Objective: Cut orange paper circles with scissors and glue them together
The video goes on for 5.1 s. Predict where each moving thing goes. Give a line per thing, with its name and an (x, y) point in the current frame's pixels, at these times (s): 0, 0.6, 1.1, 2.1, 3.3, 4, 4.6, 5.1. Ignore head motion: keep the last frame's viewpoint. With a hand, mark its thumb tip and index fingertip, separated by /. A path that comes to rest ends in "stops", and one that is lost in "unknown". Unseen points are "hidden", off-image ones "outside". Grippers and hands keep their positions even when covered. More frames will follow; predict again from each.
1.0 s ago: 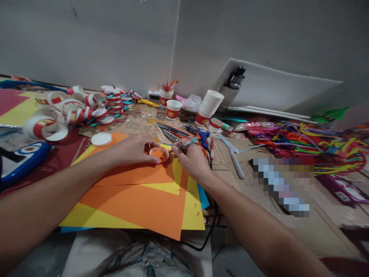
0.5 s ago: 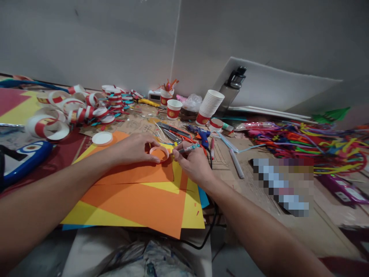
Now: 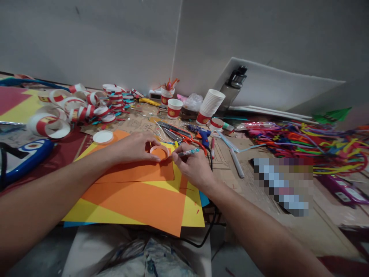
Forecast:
teal pen: (187, 153) (184, 156) (182, 159) (187, 155) (178, 167) (183, 165) (193, 134) (173, 126)
right hand: (173, 153)/(174, 158) (169, 158)/(170, 162) (164, 161)/(164, 164) (173, 155)/(173, 160) (162, 166)/(159, 167) (169, 164)/(167, 166) (176, 134)/(179, 139) (164, 131)/(166, 136)

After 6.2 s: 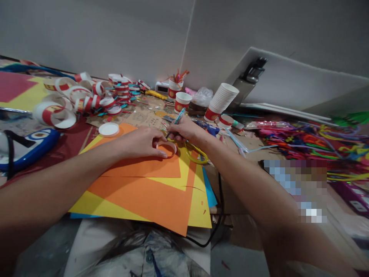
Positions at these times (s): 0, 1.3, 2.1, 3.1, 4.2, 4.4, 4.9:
teal pen: (177, 122) (202, 132) (191, 168) (180, 172) (191, 156) (191, 156) (200, 149)
left hand: (167, 155)/(159, 150) (166, 154)/(165, 147) (166, 155)/(165, 147) (165, 156)/(165, 147) (167, 155)/(166, 147) (167, 155)/(167, 145) (162, 135)/(162, 132)
right hand: (167, 129)/(169, 134) (185, 132)/(188, 139) (170, 162)/(169, 165) (166, 167)/(163, 167) (176, 150)/(172, 148) (176, 150)/(173, 148) (186, 142)/(183, 141)

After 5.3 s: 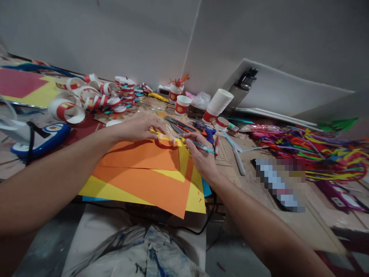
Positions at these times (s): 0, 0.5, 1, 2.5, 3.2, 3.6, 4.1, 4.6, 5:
paper cup ring: (165, 141) (167, 141) (163, 141) hidden (159, 138) stops
teal pen: (199, 145) (194, 153) (185, 162) (192, 135) (189, 138) (188, 138) (190, 137) (186, 139) (185, 139)
narrow orange paper sheet: (144, 156) (143, 158) (143, 160) (155, 158) stops
left hand: (162, 138)/(167, 136) (153, 150)/(157, 139) (152, 152)/(151, 140) unknown
right hand: (186, 139)/(184, 138) (181, 145)/(178, 144) (175, 156)/(169, 153) (180, 129)/(177, 129) (177, 133)/(174, 133) (176, 134)/(173, 134) (178, 135)/(173, 138) (175, 137)/(175, 140) (175, 138)/(174, 140)

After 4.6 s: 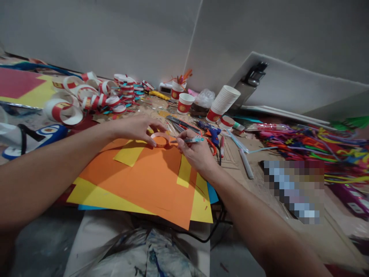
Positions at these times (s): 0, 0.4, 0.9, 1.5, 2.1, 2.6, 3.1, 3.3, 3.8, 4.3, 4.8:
teal pen: (190, 141) (189, 141) (188, 142) (188, 141) (188, 141) (188, 142) (188, 141) (187, 141) (186, 143) (183, 147) (179, 149)
right hand: (177, 139)/(177, 142) (177, 140)/(176, 142) (177, 140)/(177, 142) (177, 140)/(177, 143) (177, 140)/(176, 143) (177, 140)/(177, 143) (177, 140)/(176, 143) (177, 140)/(175, 143) (174, 142)/(175, 145) (170, 145)/(171, 149) (165, 146)/(166, 150)

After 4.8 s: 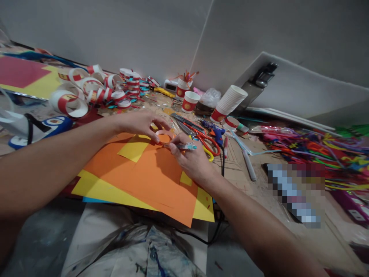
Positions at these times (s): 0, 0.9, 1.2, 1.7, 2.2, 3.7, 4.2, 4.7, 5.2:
paper cup ring: (164, 138) (164, 137) (164, 138) (164, 137) (158, 119) (150, 121) (158, 135) (159, 138) (159, 138)
teal pen: (184, 147) (179, 149) (186, 148) (199, 140) (200, 139) (187, 149) (193, 144) stops
narrow orange paper sheet: (160, 163) (160, 163) (160, 163) (160, 163) (160, 163) (172, 162) stops
left hand: (159, 142)/(169, 131) (159, 142)/(171, 131) (159, 142)/(170, 130) (160, 141)/(171, 130) (162, 123)/(161, 112) (156, 127)/(163, 117) (158, 140)/(172, 126) (157, 147)/(171, 131) (158, 147)/(171, 131)
right hand: (170, 144)/(170, 148) (166, 146)/(167, 149) (172, 145)/(172, 148) (184, 134)/(184, 138) (186, 133)/(185, 136) (177, 143)/(173, 146) (181, 139)/(178, 141) stops

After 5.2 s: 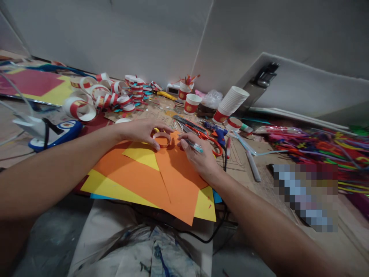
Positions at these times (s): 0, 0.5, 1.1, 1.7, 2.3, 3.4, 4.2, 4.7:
teal pen: (193, 144) (192, 145) (192, 145) (194, 144) (187, 151) (177, 153) (199, 142) (198, 143)
left hand: (160, 148)/(173, 132) (161, 140)/(171, 129) (157, 143)/(167, 133) (157, 143)/(166, 133) (158, 144)/(166, 133) (159, 141)/(167, 134) (158, 143)/(167, 135) (157, 144)/(166, 134)
right hand: (181, 140)/(178, 143) (181, 140)/(178, 143) (181, 140)/(178, 143) (182, 139)/(179, 143) (173, 147)/(169, 147) (166, 151)/(164, 151) (189, 138)/(188, 144) (187, 139)/(187, 146)

